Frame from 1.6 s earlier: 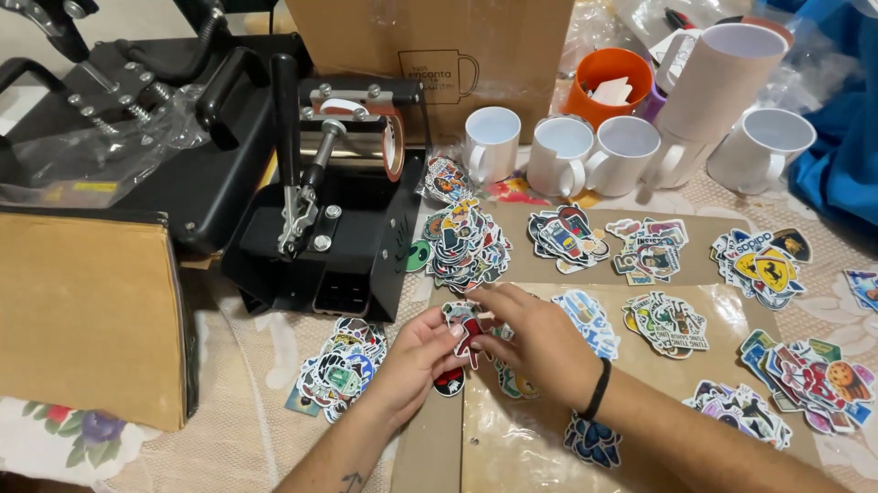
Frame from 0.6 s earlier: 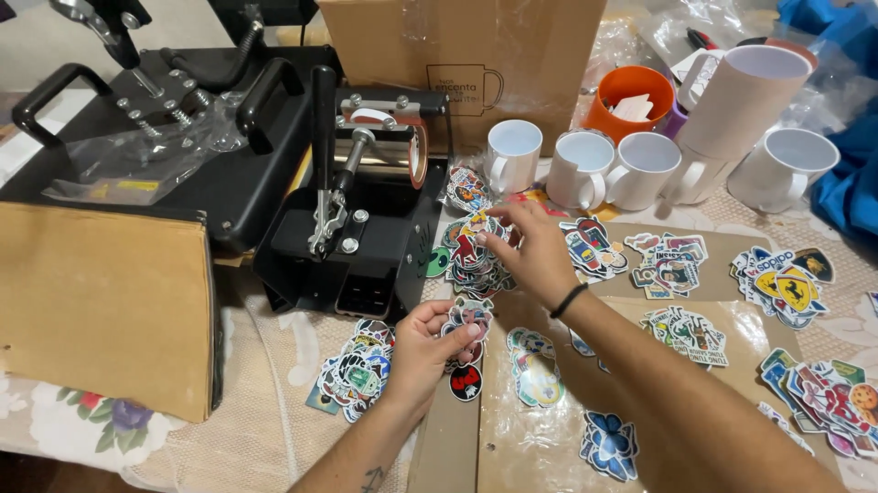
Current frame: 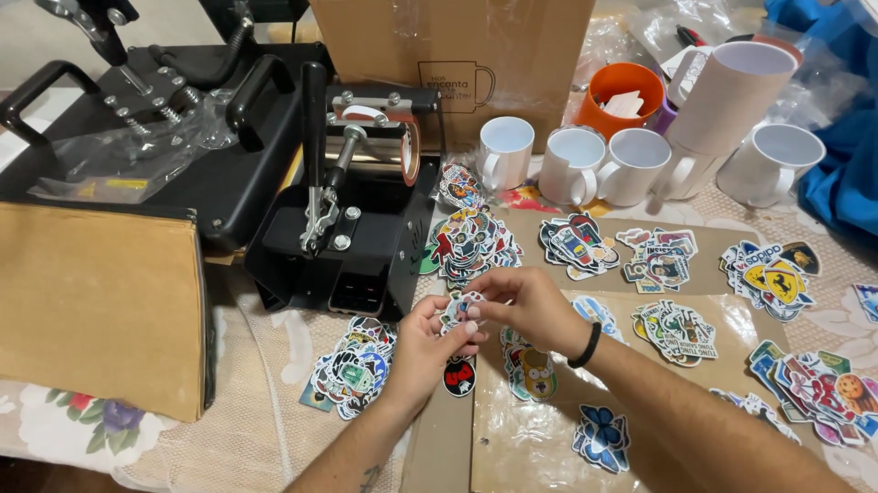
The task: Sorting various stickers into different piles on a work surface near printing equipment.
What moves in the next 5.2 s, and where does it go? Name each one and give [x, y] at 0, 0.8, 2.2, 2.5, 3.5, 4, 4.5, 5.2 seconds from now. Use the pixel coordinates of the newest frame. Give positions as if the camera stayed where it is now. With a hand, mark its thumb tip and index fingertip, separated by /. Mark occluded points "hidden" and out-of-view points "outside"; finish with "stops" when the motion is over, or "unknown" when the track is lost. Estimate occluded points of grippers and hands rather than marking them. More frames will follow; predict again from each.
handful of assorted stickers: [351, 370] [351, 370] [351, 370] [351, 370] [354, 365] [386, 376] [515, 381] [585, 370]
pale cartoon sticker: [462, 310] [489, 245] [470, 232] hidden hidden hidden hidden hidden
round black and white lettered sticker: hidden hidden hidden hidden [354, 342] [381, 350] [496, 352] [452, 354]
small green sticker: hidden hidden hidden hidden [349, 382] [384, 378] [493, 375] [562, 357]
left hand: [474, 323]/[466, 307] [456, 313]/[454, 299] [454, 310]/[458, 303] [360, 368]/[354, 325] [371, 404]/[349, 357] [370, 366]/[361, 337] [489, 347]/[489, 341] [453, 359]/[442, 328]
right hand: [467, 310]/[465, 296] [499, 248]/[494, 223] [491, 230]/[486, 214] [434, 296]/[427, 288] [358, 379]/[369, 350] [400, 379]/[400, 366] [497, 385]/[503, 365] [568, 368]/[563, 354]

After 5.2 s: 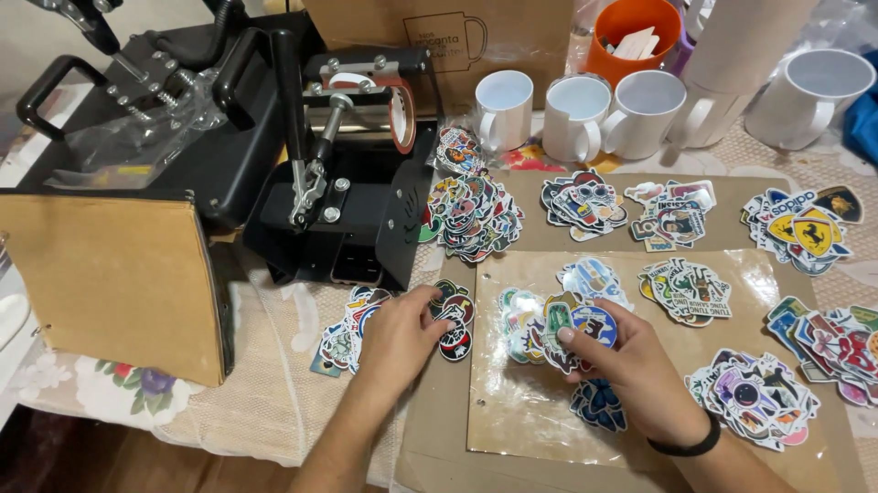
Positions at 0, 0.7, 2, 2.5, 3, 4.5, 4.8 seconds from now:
handful of assorted stickers: [573, 333] [548, 346] [561, 335] [486, 299] [437, 284] [446, 268] [438, 268]
small green sticker: [558, 320] [536, 337] hidden hidden hidden hidden hidden
left hand: [451, 325]/[441, 295] [415, 346]/[419, 317] [462, 201]/[466, 178] [470, 268]/[504, 263] [446, 254]/[468, 260] [450, 265]/[455, 252] [448, 265]/[453, 249]
right hand: [564, 332]/[561, 317] [543, 353]/[554, 313] [553, 339]/[551, 317] [493, 301]/[492, 263] [473, 296]/[461, 255] [455, 179]/[473, 163] [452, 247]/[451, 226]

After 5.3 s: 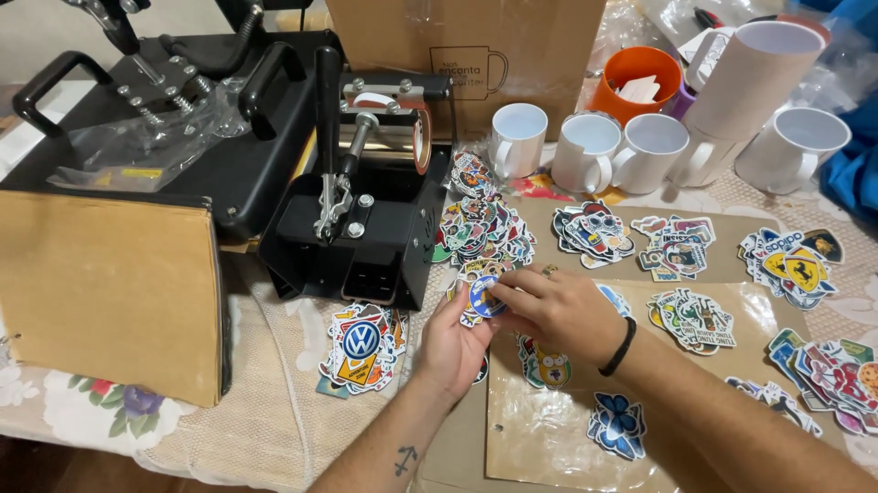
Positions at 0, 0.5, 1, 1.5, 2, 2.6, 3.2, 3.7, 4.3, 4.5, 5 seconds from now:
handful of assorted stickers: [475, 297] [489, 292] [492, 299] [486, 302] stops
round blue and yellow sticker: [486, 296] [500, 296] [547, 359] [550, 356] stops
yellow Homer Simpson sticker: hidden [486, 300] [486, 311] [483, 321] [510, 307] [555, 365] [554, 372] stops
Minnie Mouse sticker: hidden hidden hidden hidden hidden hidden [498, 297] [496, 300] [515, 308] [519, 311] [501, 226]
left hand: [463, 278]/[483, 272] [467, 281]/[491, 276] [455, 280]/[495, 272] [465, 286]/[485, 270] [486, 290]/[490, 274] [503, 308]/[486, 287] [497, 301]/[486, 288] [490, 307]/[484, 282] [505, 296]/[496, 286] [504, 298]/[496, 288] [494, 293]/[486, 285]
right hand: [494, 320]/[492, 291] [529, 319]/[520, 304] [549, 376]/[551, 354] [490, 329]/[498, 293] [511, 314]/[510, 294] [566, 349]/[561, 331] [532, 284]/[533, 278] [489, 207]/[501, 196] [518, 305]/[513, 288] [523, 306]/[512, 285] [511, 224]/[518, 223]

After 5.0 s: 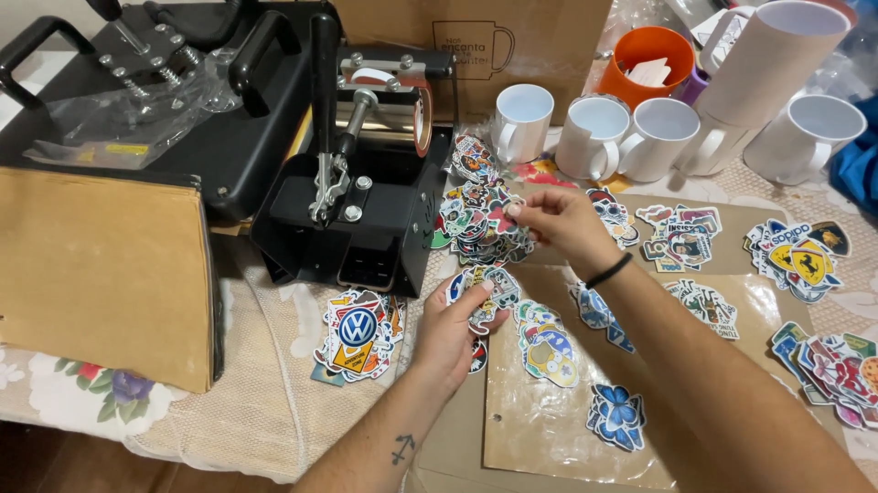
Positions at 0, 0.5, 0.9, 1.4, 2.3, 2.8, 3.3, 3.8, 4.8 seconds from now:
round green and white sticker: [499, 286] [498, 277] [510, 271] [464, 206] [464, 206] [464, 206] hidden hidden hidden
Porsche crest sticker: hidden [473, 280] [479, 278] [479, 280] [782, 230] [788, 247] stops
left hand: [492, 283]/[484, 274] [484, 276]/[477, 269] [484, 275]/[475, 266] [468, 276]/[469, 265] [497, 287]/[492, 269] [508, 291]/[497, 273] [491, 283]/[475, 268] [458, 262]/[475, 267] [466, 272]/[474, 259]
right hand: [510, 211]/[518, 210] [505, 281]/[504, 265] [513, 273]/[503, 259] [483, 208]/[488, 186] [771, 226]/[797, 221] [518, 280]/[518, 264] [490, 189]/[505, 174] [509, 202]/[508, 196] [506, 275]/[500, 268]

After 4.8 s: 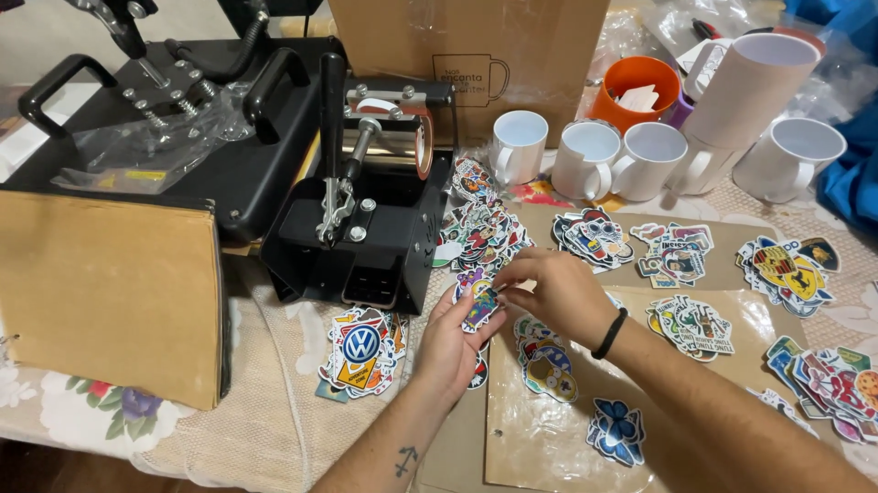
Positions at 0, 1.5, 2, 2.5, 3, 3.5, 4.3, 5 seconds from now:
handful of assorted stickers: [476, 299] [469, 300] [478, 302] [497, 314] [499, 310] [505, 310] [480, 294] [484, 288]
purple character sticker: hidden [470, 295] [485, 303] [505, 319] [503, 312] [505, 311] [481, 263] [463, 228]
round blue NASA sticker: hidden [455, 297] [460, 293] [482, 303] [487, 299] [485, 297] [480, 294] [484, 288]
left hand: [466, 291]/[474, 278] [485, 300]/[476, 280] [469, 290]/[473, 284] [498, 299]/[500, 299] [496, 300]/[506, 294] [493, 295]/[509, 298] [466, 288]/[482, 288] [477, 291]/[473, 289]
right hand: [505, 294]/[499, 286] [498, 311]/[480, 289] [520, 331]/[514, 322] [544, 331]/[541, 300] [539, 319]/[535, 310] [533, 312]/[524, 286] [530, 290]/[522, 284] [510, 264]/[497, 271]

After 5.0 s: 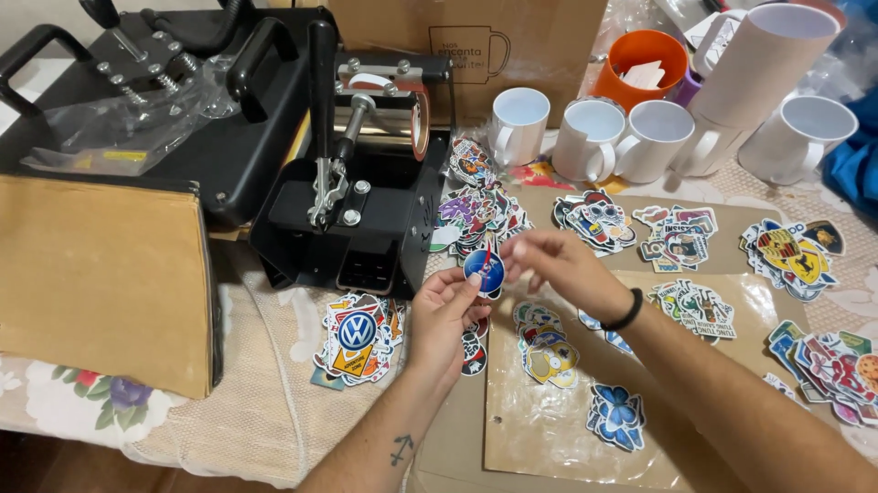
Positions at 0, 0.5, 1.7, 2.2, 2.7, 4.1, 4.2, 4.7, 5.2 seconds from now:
round blue NASA sticker: [483, 271] [485, 271] [546, 319] outside outside hidden hidden hidden hidden
black Nike sticker: hidden [540, 275] hidden hidden hidden hidden [816, 278] hidden hidden
left hand: [476, 275]/[471, 273] [478, 275]/[476, 276] [520, 335]/[519, 321] [454, 308]/[463, 307] [399, 297]/[412, 296] [355, 315]/[356, 309] [338, 344]/[341, 333] [352, 359]/[336, 318] [360, 369]/[320, 301]
right hand: [510, 247]/[496, 254] [550, 304]/[547, 281] [580, 331]/[587, 306] outside outside [775, 293]/[769, 274] [667, 344]/[646, 317] [369, 342]/[358, 332] [373, 346]/[362, 314]

